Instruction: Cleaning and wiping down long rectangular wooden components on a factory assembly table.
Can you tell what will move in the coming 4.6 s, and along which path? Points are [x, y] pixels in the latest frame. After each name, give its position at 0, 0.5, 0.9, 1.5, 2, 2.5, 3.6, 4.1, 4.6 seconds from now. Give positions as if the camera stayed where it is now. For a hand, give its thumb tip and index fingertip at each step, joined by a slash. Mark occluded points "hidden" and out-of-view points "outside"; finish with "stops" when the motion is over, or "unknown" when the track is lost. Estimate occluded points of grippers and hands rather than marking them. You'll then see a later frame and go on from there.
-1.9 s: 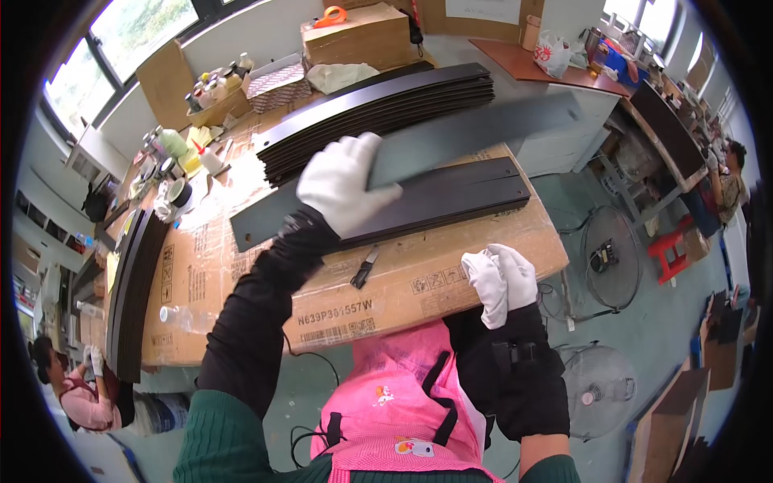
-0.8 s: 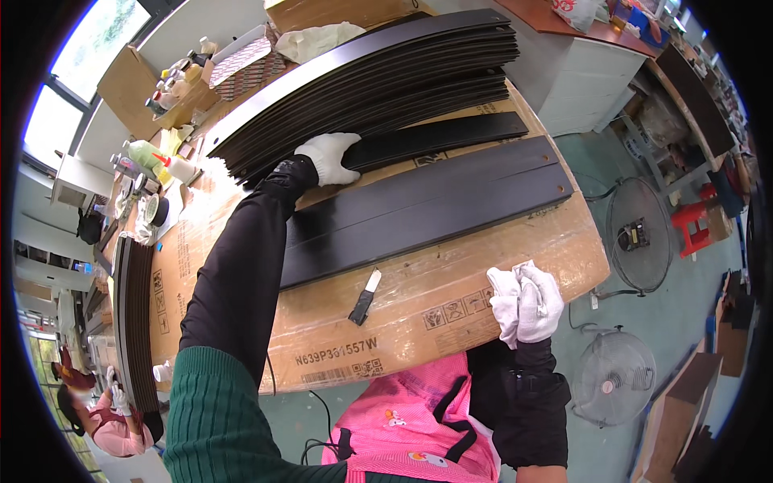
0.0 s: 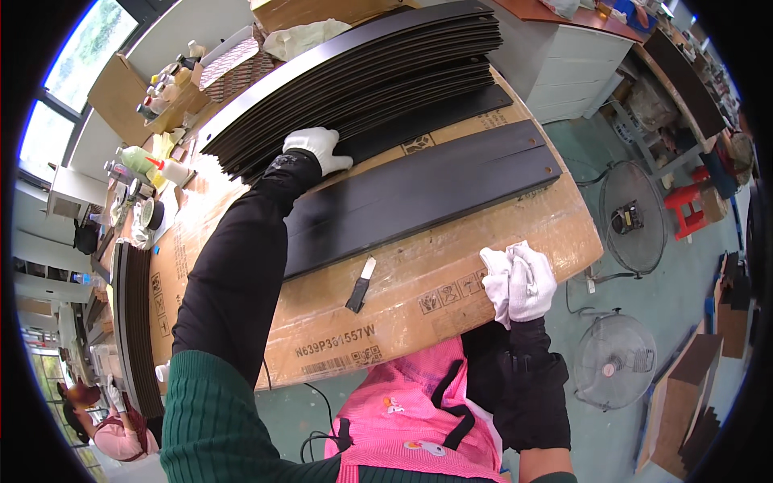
long black wooden slat: [408, 208] [401, 204] [404, 216] [395, 327] [460, 299] [438, 310] [378, 333] [398, 327] [419, 321]
white wiping cloth: [499, 284] [493, 276] [495, 277] [445, 318] [566, 214] [550, 232] [413, 300] [495, 263] [519, 270]
left hand: [351, 165]/[327, 150] [365, 245]/[341, 203] [337, 264]/[311, 230] [380, 353]/[358, 319] [362, 364]/[349, 332] [371, 359]/[355, 325] [320, 373]/[300, 344] [321, 376]/[309, 340] [321, 370]/[312, 334]
right hand: [521, 261]/[517, 251] [511, 250]/[513, 243] [514, 248]/[515, 238] [432, 322]/[432, 309] [565, 199]/[571, 198] [546, 216]/[557, 210] [402, 292]/[405, 292] [487, 255]/[487, 260] [510, 266]/[513, 267]

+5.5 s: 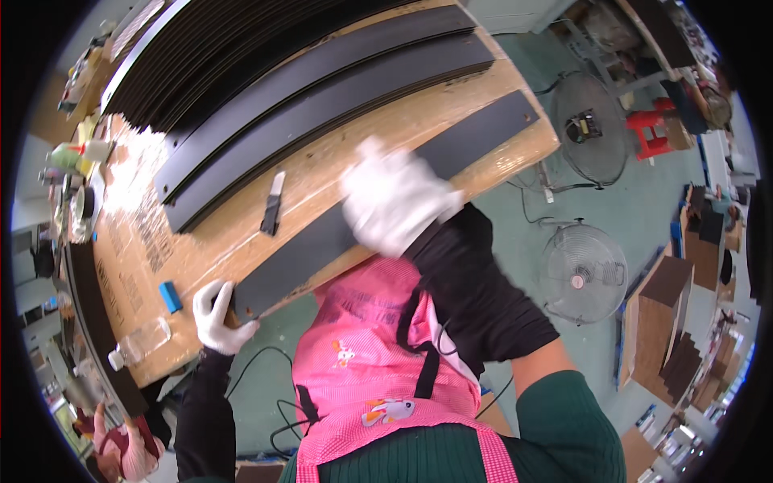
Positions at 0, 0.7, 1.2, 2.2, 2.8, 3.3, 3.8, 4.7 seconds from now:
long black wooden slat: [338, 229] [362, 215] [473, 187] stops
white wiping cloth: [372, 175] [523, 108] [535, 150] [527, 151] [521, 143] [568, 277] [542, 326] [700, 336]
left hand: [250, 324]/[230, 286] [252, 320]/[232, 282] [248, 307]/[232, 285] [255, 295]/[236, 266] [245, 307]/[238, 265] [528, 417]/[546, 414] [530, 434]/[525, 429] [492, 474]/[503, 466]
right hand: [363, 196]/[361, 172] [500, 101]/[508, 101] [496, 114]/[502, 112] [504, 104]/[509, 105] [502, 99]/[506, 100] [560, 269]/[556, 266] [538, 316]/[537, 313] [701, 346]/[699, 348]

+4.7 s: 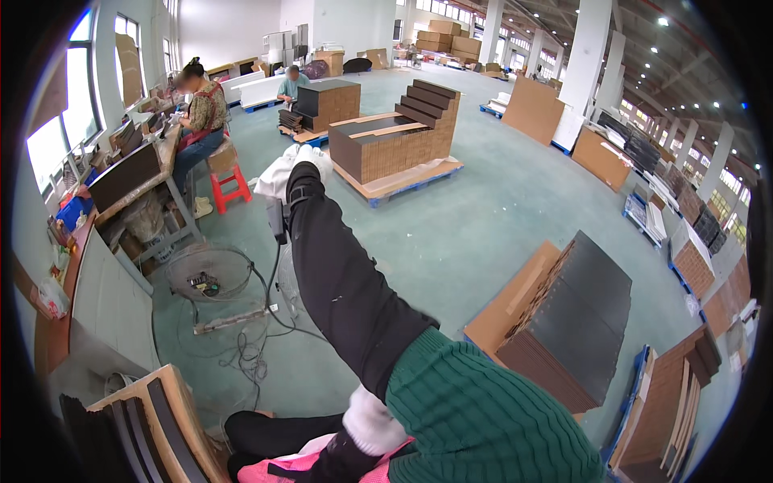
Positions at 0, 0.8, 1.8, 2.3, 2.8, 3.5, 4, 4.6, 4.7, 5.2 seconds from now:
white wiping cloth: [278, 176] [308, 375] [327, 407] [433, 236] [386, 270] [355, 379] [350, 386] [356, 381] [350, 386] [355, 388]
left hand: [411, 410]/[411, 392] [482, 408]/[461, 406] [543, 455]/[559, 438] [494, 459]/[508, 450] [477, 465]/[481, 468] outside outside outside/[216, 479] outside outside/[214, 478]
right hand: [284, 171]/[295, 165] [327, 346]/[322, 343] [350, 406]/[350, 417] [432, 239]/[446, 235] [380, 280]/[399, 257] [353, 357]/[352, 362] [336, 372]/[339, 379] [346, 363]/[347, 368] [338, 370]/[339, 378] [343, 377]/[347, 388]

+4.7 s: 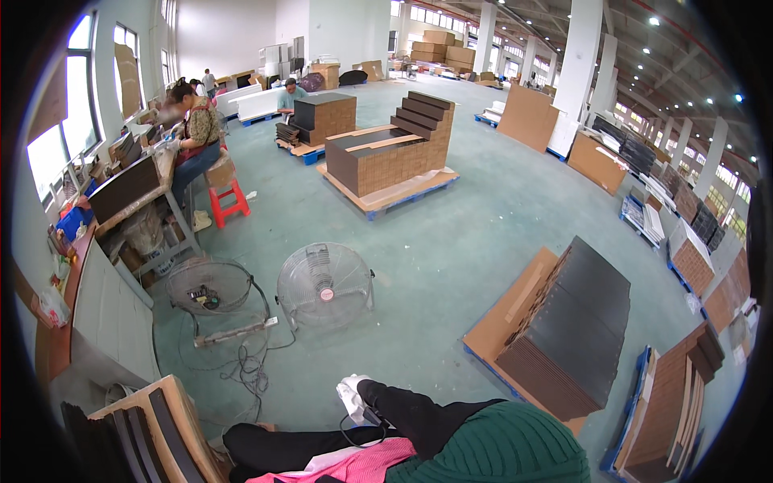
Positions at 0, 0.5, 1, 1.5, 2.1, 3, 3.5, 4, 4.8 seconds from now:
white wiping cloth: [350, 397] [355, 399] [351, 400] [355, 399] [361, 401] [236, 442] [256, 448] [263, 459] [265, 472]
left hand: outside outside [245, 478]/[226, 467] [279, 457]/[258, 442] [273, 459]/[251, 444] [255, 463]/[235, 455] [263, 437]/[246, 430] [266, 442]/[244, 438] outside
right hand: [338, 382]/[339, 390] [342, 388]/[347, 399] [338, 386]/[339, 394] [343, 393]/[347, 397] [348, 388]/[348, 391] [202, 431]/[205, 430] [218, 438]/[224, 440] [228, 448]/[236, 451] [247, 474]/[228, 465]

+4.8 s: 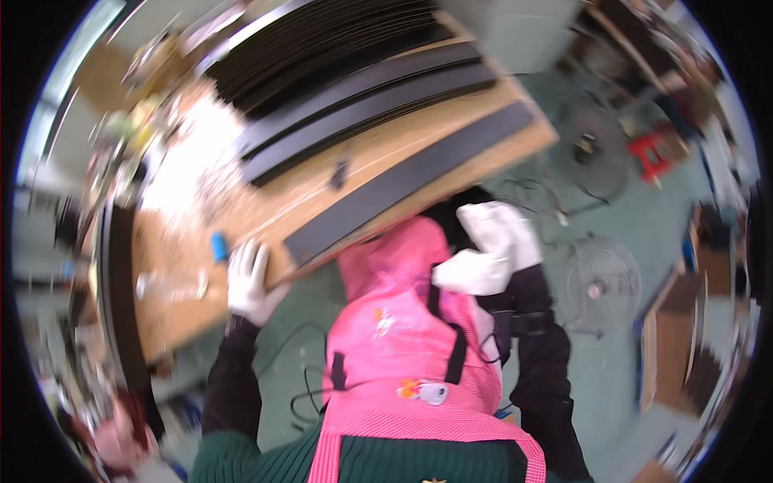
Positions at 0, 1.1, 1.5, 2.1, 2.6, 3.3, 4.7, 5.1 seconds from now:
long black wooden slat: [405, 179] [371, 195] [368, 198] [370, 196] [381, 187] [377, 186] [400, 169] [392, 172]
white wiping cloth: [473, 268] [357, 228] [355, 228] [354, 236] [349, 207] [419, 165] [488, 122] [507, 120]
left hand: [282, 284]/[264, 248] [311, 264]/[286, 237] [310, 262]/[285, 236] [310, 262]/[284, 235] [309, 262]/[282, 236] [300, 274]/[283, 236] stops
right hand: [466, 243]/[472, 215] [295, 239]/[300, 233] [298, 238]/[300, 231] [294, 246]/[302, 238] [337, 213]/[347, 210] [418, 163]/[425, 166] [474, 123]/[479, 123] [496, 105]/[502, 104]

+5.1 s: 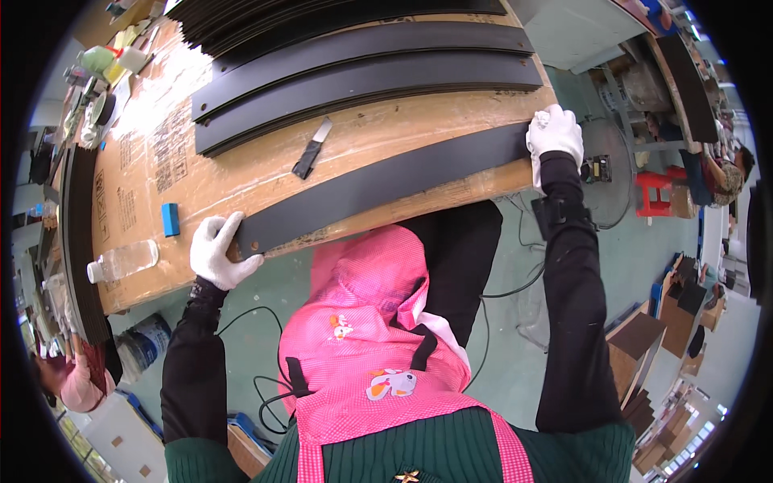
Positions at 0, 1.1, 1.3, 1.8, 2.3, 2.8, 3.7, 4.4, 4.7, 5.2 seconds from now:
long black wooden slat: [386, 180] [362, 186] [378, 187] [403, 175] [411, 173] [410, 172] [410, 172] [416, 174] stops
white wiping cloth: [539, 139] [486, 151] [500, 161] [493, 158] stops
small blue block: [170, 219] [171, 209] [213, 165] [438, 116] [438, 124] [432, 122] [405, 132] [429, 125] [439, 121] [451, 114]
left hand: [254, 258]/[239, 214] [185, 204]/[164, 193] [208, 159]/[199, 130] [438, 117]/[436, 92] [438, 127]/[435, 101] [434, 124]/[428, 99] [404, 140]/[403, 109] [429, 137]/[425, 107] [439, 132]/[432, 102] [453, 127]/[447, 96]
right hand: [533, 118]/[539, 118] [483, 128]/[495, 124] [488, 128]/[500, 129] stops

